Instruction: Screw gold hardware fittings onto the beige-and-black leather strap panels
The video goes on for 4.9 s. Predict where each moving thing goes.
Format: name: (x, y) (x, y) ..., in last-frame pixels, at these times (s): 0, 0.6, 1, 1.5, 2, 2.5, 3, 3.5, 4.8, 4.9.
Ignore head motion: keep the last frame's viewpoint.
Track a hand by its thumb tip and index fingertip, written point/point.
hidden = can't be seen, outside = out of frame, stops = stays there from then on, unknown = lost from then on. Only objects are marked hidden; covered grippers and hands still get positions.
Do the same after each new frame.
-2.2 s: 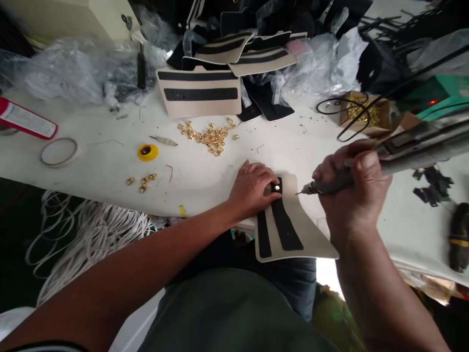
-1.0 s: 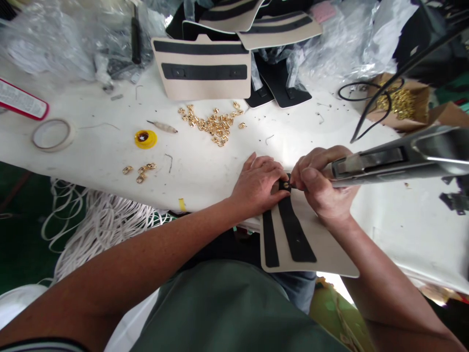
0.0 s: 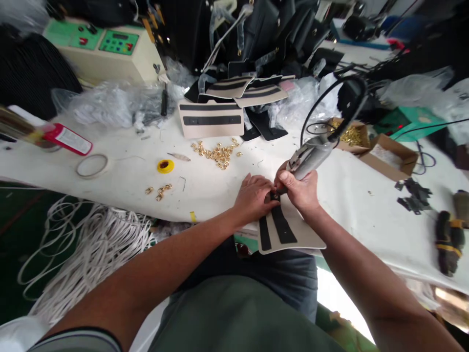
grey corded electric screwdriver: (306, 159) (311, 181) (320, 190) stops
beige leather panel with black straps: (287, 224) (294, 217) (299, 238) (217, 304) (184, 275) (187, 264) (214, 281) (255, 346) (261, 340) (261, 341)
small gold hardware fitting: (167, 187) (167, 187) (167, 187) (167, 187) (170, 190) (175, 196) (223, 261) (262, 313) (260, 306) (263, 308)
left hand: (280, 205)/(275, 194) (275, 203)/(266, 178) (262, 225)/(251, 201) (212, 305)/(211, 279) (188, 281)/(190, 273) (187, 267)/(188, 263) (207, 283)/(211, 270) (249, 332)/(258, 320) (256, 336)/(263, 319) (255, 332)/(263, 319)
right hand: (279, 170)/(285, 181) (327, 198)/(330, 188) (330, 270)/(327, 256) (208, 285)/(206, 265) (169, 194)/(166, 185) (172, 199)/(176, 197) (221, 271)/(222, 268) (267, 335)/(262, 323) (261, 318)/(255, 313) (263, 326)/(260, 315)

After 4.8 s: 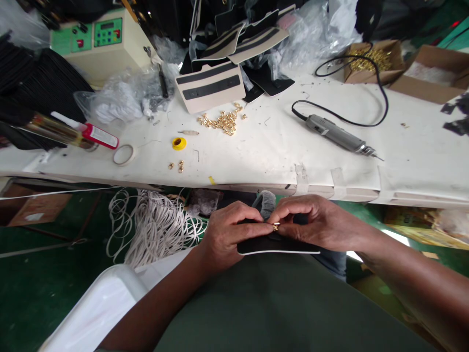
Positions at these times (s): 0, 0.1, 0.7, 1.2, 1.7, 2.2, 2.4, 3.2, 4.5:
beige leather panel with black straps: (277, 245) (277, 246) (281, 254) (285, 253) (290, 254) (293, 250) (293, 245) (290, 239) (267, 206)
small gold hardware fitting: (276, 227) (277, 227) (282, 233) (282, 234) (287, 238) (289, 234) (290, 228) (288, 229) hidden
left hand: (273, 243)/(278, 231) (272, 241)/(277, 231) (270, 246)/(277, 236) (272, 242)/(282, 235) (282, 246)/(289, 237) (288, 248)/(291, 235) (281, 238)/(290, 234) (282, 239)/(287, 232) (284, 167)/(284, 164)
right hand: (276, 231)/(271, 231) (278, 235)/(275, 232) (287, 237)/(281, 239) (292, 233)/(285, 241) (298, 232)/(289, 245) (299, 229)/(283, 241) (296, 229)/(290, 235) (296, 239)/(287, 235) (286, 162)/(294, 169)

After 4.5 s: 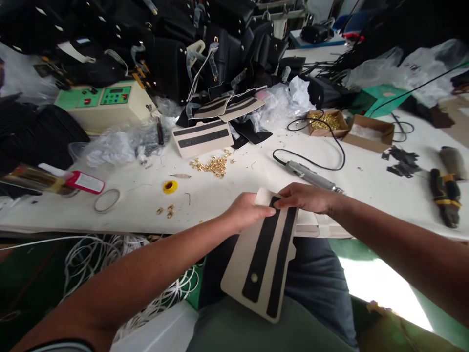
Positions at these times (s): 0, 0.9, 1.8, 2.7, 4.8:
left hand: (274, 213)/(274, 209) (268, 228)/(267, 217) (270, 225)/(270, 219) (268, 220)/(271, 214) (273, 231)/(271, 221)
right hand: (275, 209)/(283, 213) (271, 221)/(281, 224) (272, 217)/(275, 215) (294, 208)/(294, 203) (290, 213)/(291, 218)

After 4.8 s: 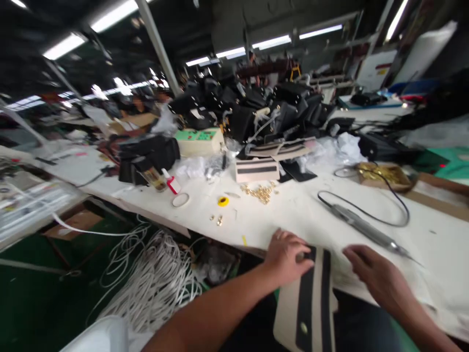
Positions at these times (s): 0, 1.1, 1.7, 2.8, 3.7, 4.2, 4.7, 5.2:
grey corded electric screwdriver: (365, 230) (365, 230) (365, 230) (370, 227) (356, 234) (351, 230) stops
right hand: (335, 252)/(336, 261) (310, 253)/(316, 257) (310, 250)/(315, 260) (336, 224)/(345, 235) (314, 233)/(326, 240) stops

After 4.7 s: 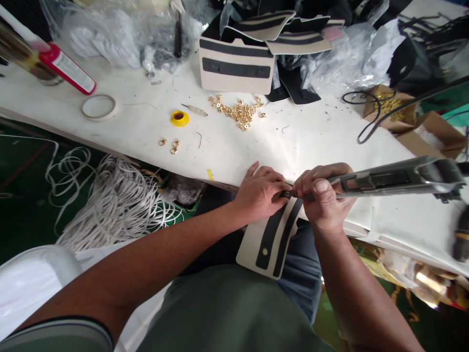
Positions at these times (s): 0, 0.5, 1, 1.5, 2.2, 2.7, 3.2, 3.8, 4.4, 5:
grey corded electric screwdriver: (381, 181) (375, 178) (384, 191) (381, 143) (325, 168) stops
beige leather panel with black straps: (269, 234) (268, 232) (266, 231) (272, 229) (270, 226) (268, 224) (274, 221) (296, 245) (298, 308) (317, 331)
small gold hardware fitting: hidden hidden hidden hidden hidden hidden (287, 199) (298, 231) (298, 281) (312, 300)
left hand: (286, 199)/(290, 191) (287, 199)/(290, 192) (285, 200)/(290, 191) (284, 198)/(289, 187) (280, 196)/(283, 171) (276, 200)/(281, 178) (282, 201)/(279, 203) (288, 240)/(296, 238) (291, 298)/(304, 302) (308, 327)/(316, 326)
right hand: (315, 183)/(321, 182) (313, 177)/(318, 183) (326, 185)/(327, 189) (344, 155)/(343, 162) (288, 192)/(297, 181) (288, 200)/(295, 201) (291, 208)/(297, 209) (318, 242)/(307, 232) (307, 292)/(299, 286) (322, 312)/(303, 297)

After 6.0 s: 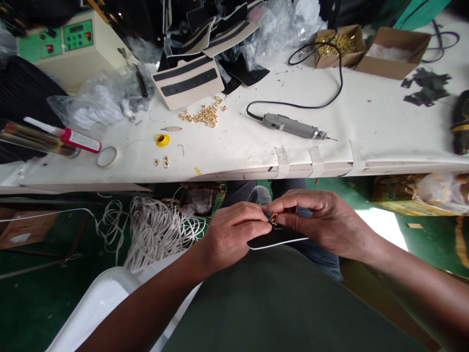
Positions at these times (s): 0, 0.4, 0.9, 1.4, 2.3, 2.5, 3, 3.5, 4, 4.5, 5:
grey corded electric screwdriver: (292, 126) (292, 126) (292, 126) (292, 126) (292, 126) (285, 126) (288, 120) (288, 139) (306, 136) (324, 97) (289, 102)
beige leather panel with black straps: (275, 238) (266, 219) (265, 194) (257, 195) (255, 194) (254, 195) (255, 196) (255, 195) (258, 193) (258, 194) (258, 198)
small gold hardware fitting: (273, 220) (267, 206) (262, 188) hidden hidden hidden hidden hidden hidden hidden hidden
left hand: (268, 234)/(275, 234) (264, 220)/(267, 218) (260, 196)/(260, 194) (257, 156)/(256, 151) (258, 162)/(256, 156) stops
right hand: (275, 220)/(265, 211) (282, 218)/(274, 193) (271, 197)/(264, 194) (257, 150)/(260, 152) (281, 134)/(283, 127) (284, 128)/(289, 117) (286, 122)/(287, 124) (301, 114)/(279, 136) (317, 110)/(292, 130) (275, 111)/(284, 125) (246, 118)/(259, 133)

